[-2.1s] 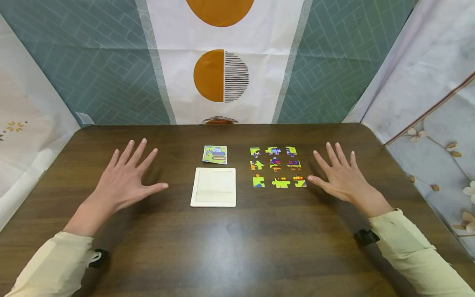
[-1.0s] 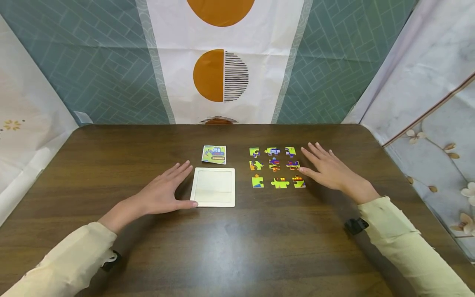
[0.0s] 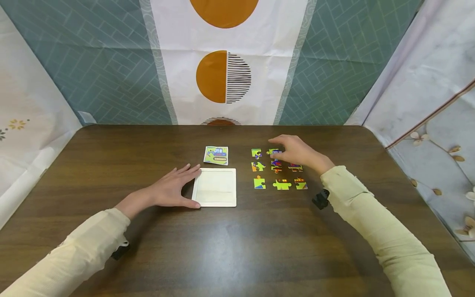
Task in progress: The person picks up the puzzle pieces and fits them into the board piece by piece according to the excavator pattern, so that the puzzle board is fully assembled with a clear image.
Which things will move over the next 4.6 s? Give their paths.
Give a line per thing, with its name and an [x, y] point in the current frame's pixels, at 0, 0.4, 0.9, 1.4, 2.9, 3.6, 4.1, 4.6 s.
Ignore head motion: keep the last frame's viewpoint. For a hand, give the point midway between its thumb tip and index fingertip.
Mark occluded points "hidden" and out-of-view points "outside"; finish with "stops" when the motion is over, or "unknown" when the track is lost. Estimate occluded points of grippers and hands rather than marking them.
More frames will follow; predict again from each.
green corner puzzle piece with excavator arm: [256, 153] [256, 153] [256, 153] [257, 152] [238, 161] [218, 171] [208, 175] [206, 177]
right hand: [269, 149] [261, 149] [257, 149] [255, 152] [236, 162] [216, 171] [207, 176] [204, 177]

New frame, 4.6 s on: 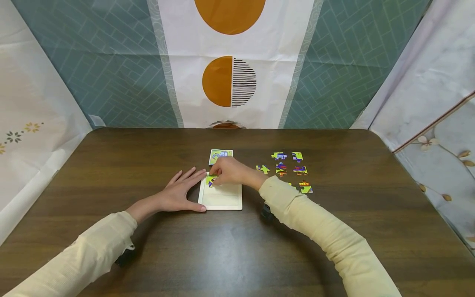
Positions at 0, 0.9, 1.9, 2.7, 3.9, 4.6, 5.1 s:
right hand: [209, 180] [208, 181] [210, 181] [224, 168] [272, 148] [279, 154] [279, 155]

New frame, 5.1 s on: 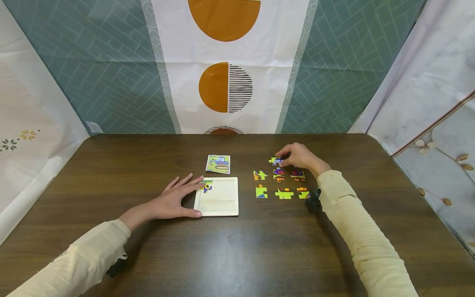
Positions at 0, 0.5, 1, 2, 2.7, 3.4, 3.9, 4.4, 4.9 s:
edge puzzle piece with blue excavator cab: [277, 161] [276, 159] [270, 160] [253, 169] [239, 178] [224, 183] [218, 184] stops
right hand: [277, 160] [276, 159] [270, 160] [253, 170] [238, 180] [223, 184] [216, 185] stops

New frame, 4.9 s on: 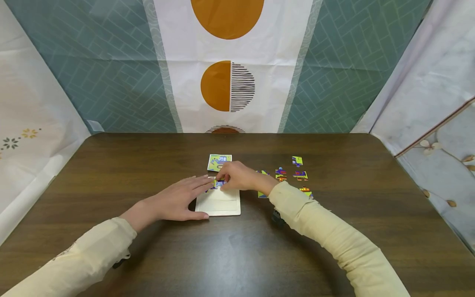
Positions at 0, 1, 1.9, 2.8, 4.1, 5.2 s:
left hand: [209, 201] [211, 201] [212, 205] [205, 192] [210, 201] [210, 199]
right hand: [216, 185] [216, 186] [217, 186] [217, 185] [242, 165] [288, 154]

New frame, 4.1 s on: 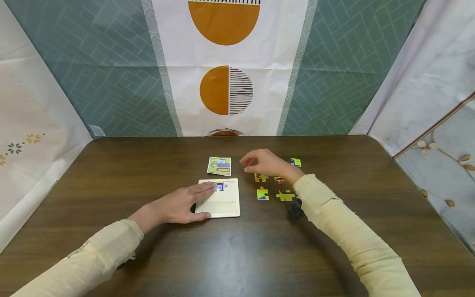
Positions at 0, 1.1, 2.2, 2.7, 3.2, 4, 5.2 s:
green corner puzzle piece with purple patch: [295, 163] [295, 163] [296, 162] [295, 160] [293, 157] [279, 163] [260, 173]
right hand: [241, 167] [287, 156] [294, 163] [294, 162] [291, 159] [276, 164] [257, 175]

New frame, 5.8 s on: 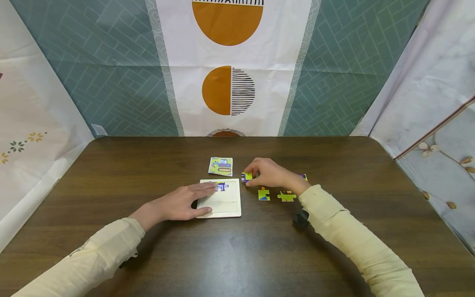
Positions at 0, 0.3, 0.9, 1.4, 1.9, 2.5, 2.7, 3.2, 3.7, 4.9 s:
green corner puzzle piece with purple patch: [247, 177] [239, 181] [233, 185] stops
left hand: [211, 200] [212, 200] [211, 200] [211, 201] [212, 199] [222, 199] stops
right hand: [243, 180] [236, 184] [228, 187] [226, 188] [226, 189] [226, 189] [226, 189] [226, 189] [229, 186] [230, 187]

